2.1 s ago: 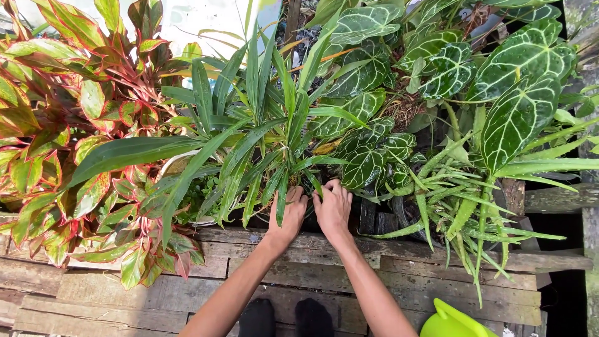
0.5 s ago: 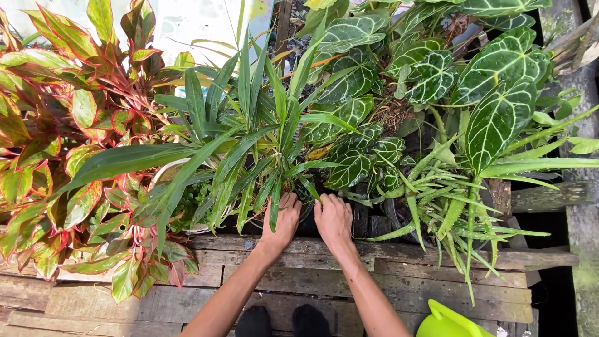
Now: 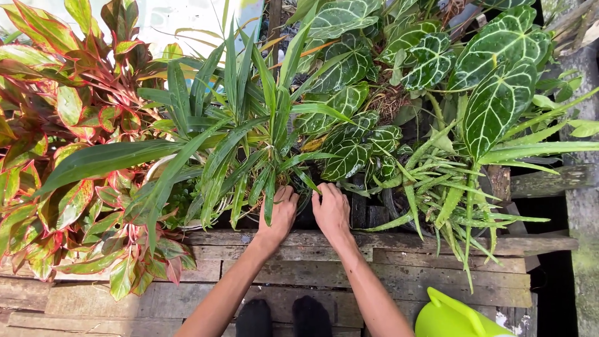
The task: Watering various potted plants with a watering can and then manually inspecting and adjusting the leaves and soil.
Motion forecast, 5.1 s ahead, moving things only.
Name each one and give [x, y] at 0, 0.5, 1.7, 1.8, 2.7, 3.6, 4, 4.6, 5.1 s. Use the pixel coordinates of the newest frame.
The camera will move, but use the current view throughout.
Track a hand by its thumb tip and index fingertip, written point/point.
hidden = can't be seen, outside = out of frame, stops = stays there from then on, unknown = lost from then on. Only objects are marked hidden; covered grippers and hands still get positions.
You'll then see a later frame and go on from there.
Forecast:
right hand: [315, 195]/[318, 197] [312, 195]/[313, 193] [307, 197]/[308, 191] [305, 197]/[308, 190] [303, 194]/[306, 191] [316, 194]/[316, 190] [321, 197]/[318, 194] [310, 209]/[307, 200] [310, 205]/[310, 203]

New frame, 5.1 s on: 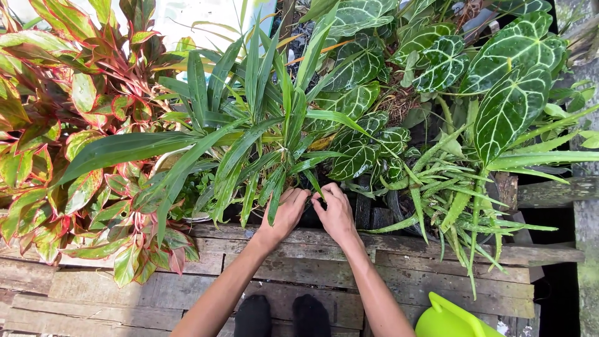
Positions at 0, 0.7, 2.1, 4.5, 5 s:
left hand: [302, 200]/[307, 197] [306, 208]/[308, 204] [241, 217]/[243, 214] [182, 193]/[187, 173] [182, 212]/[195, 209]
right hand: [314, 201]/[314, 200] [316, 202]/[320, 195] [285, 217]/[289, 218] [229, 207]/[233, 204] [221, 211]/[223, 203]

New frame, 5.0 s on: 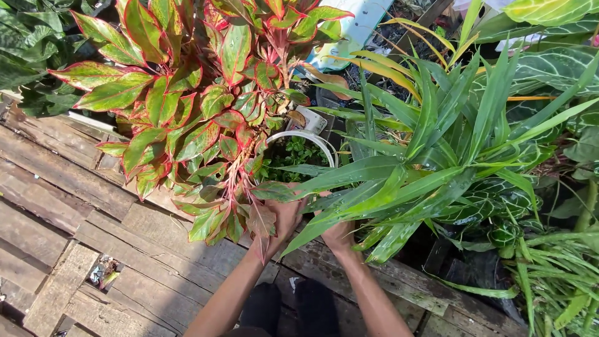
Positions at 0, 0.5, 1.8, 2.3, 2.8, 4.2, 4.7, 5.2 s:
left hand: [269, 195]/[277, 195] [304, 197]/[300, 192] [303, 205]/[299, 203] [297, 191]/[294, 188] [300, 189]/[295, 191] [289, 171]/[289, 170] [291, 166]/[295, 158] [295, 166]/[293, 169]
right hand: [310, 209]/[313, 202] [311, 206]/[313, 198] [314, 208]/[313, 199] [312, 169]/[311, 162] [309, 182]/[307, 172] [297, 169]/[298, 162] [301, 167]/[303, 167] [302, 164]/[307, 164]

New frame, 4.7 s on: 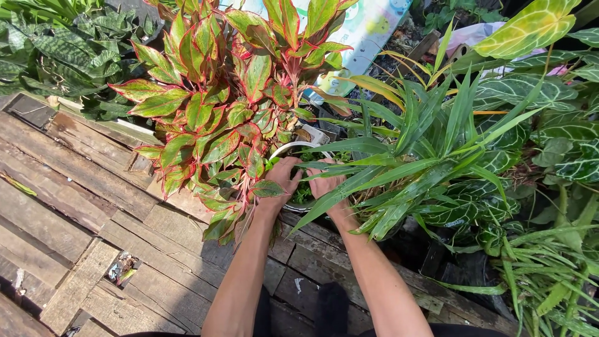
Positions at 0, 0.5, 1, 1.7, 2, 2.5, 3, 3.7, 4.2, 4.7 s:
left hand: [300, 170]/[303, 164] [304, 170]/[302, 173] [302, 170]/[300, 174] [300, 172]/[297, 174] [297, 167]/[298, 166] [294, 154]/[293, 150] [298, 149]/[297, 147] [301, 158]/[303, 153] [299, 162]/[301, 158] [293, 156]/[296, 151]
right hand: [308, 171]/[311, 171] [309, 169]/[313, 170] [309, 171]/[313, 171] [310, 165]/[313, 166] [313, 151]/[312, 153] [321, 155]/[318, 151] [303, 164]/[305, 157] [309, 160]/[306, 149] [311, 162]/[309, 160] [316, 155]/[315, 156]

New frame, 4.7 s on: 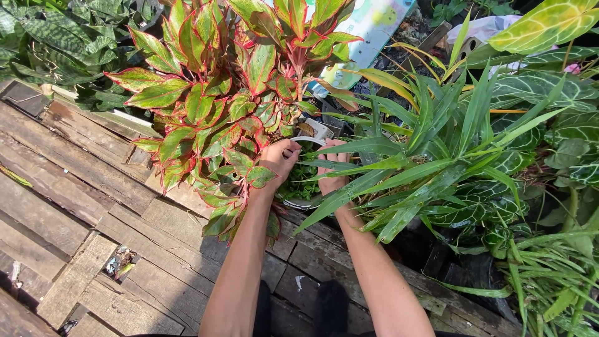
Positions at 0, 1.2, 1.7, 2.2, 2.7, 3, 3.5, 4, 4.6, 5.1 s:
left hand: [297, 152]/[300, 147] [314, 157]/[307, 157] [304, 151]/[302, 153] [301, 154]/[298, 156] [287, 143]/[289, 141] [287, 145]/[287, 140] [312, 156]/[311, 143] [307, 151]/[306, 154] [306, 152]/[306, 152] [307, 152]/[308, 149]
right hand: [321, 151]/[320, 153] [319, 146]/[322, 152] [319, 146]/[320, 150] [324, 145]/[322, 149] [325, 146]/[323, 150] [324, 146]/[322, 151] [323, 146]/[322, 151] [328, 143]/[324, 151] [323, 149]/[316, 141] [318, 149]/[318, 152]

